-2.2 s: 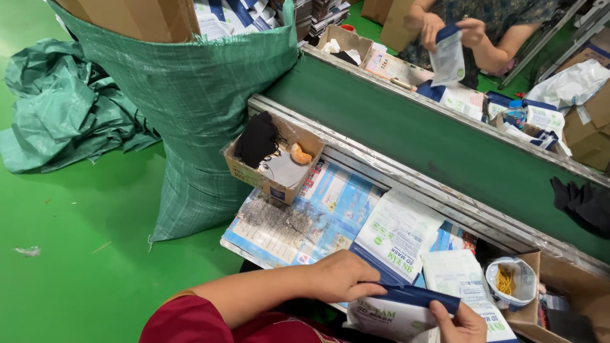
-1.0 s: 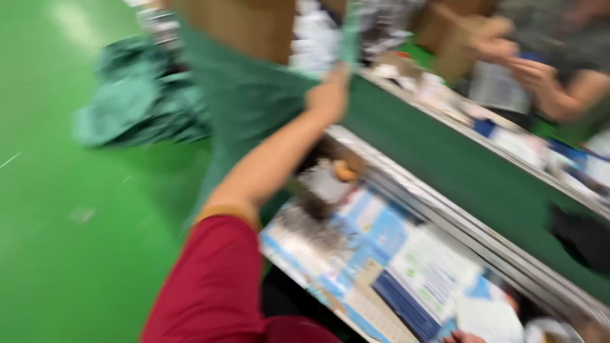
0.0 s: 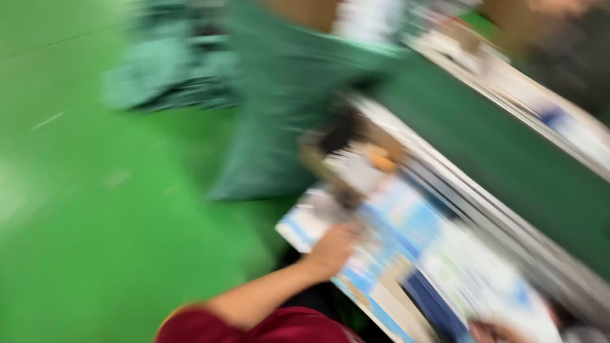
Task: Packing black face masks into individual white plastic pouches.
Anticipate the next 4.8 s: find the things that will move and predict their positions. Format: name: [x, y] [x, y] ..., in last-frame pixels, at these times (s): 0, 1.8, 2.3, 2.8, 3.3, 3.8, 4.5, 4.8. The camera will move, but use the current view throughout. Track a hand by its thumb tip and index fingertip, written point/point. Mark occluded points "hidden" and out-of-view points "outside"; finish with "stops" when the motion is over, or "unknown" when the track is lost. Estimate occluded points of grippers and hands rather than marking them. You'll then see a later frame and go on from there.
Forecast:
left hand: [353, 253]/[361, 238] [367, 251]/[369, 240] [368, 251]/[370, 239] [362, 253]/[367, 241] [340, 252]/[344, 240] [335, 251]/[336, 240] [464, 214]/[468, 198] [520, 181]/[493, 165]

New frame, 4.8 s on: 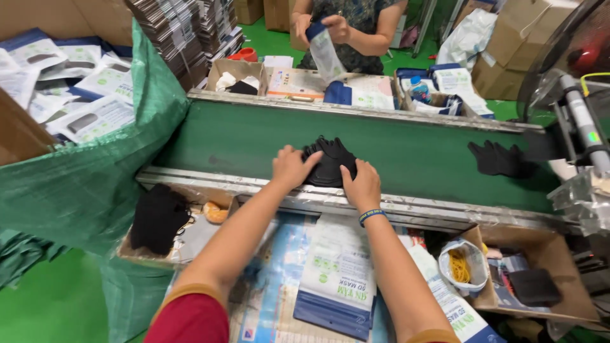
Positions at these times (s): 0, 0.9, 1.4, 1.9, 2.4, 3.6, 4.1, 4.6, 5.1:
bunch of black face masks: [329, 162] outside outside outside outside outside outside outside outside
white and blue mask pouch: [338, 276] [338, 276] [338, 276] [338, 276] [334, 271] [318, 279] [339, 293] [341, 302] [330, 310]
left hand: [321, 159]/[301, 156] [255, 321]/[240, 269] [260, 324]/[256, 291] outside outside [284, 309]/[284, 301] [275, 311]/[282, 301] [282, 320]/[300, 307] [291, 309]/[296, 307]
right hand: [344, 165]/[358, 159] [274, 331]/[270, 279] [272, 341]/[281, 313] [338, 324]/[336, 313] [338, 319]/[341, 312] [304, 329]/[302, 303] [303, 323]/[306, 323] [315, 299]/[313, 289] [297, 331]/[294, 312]

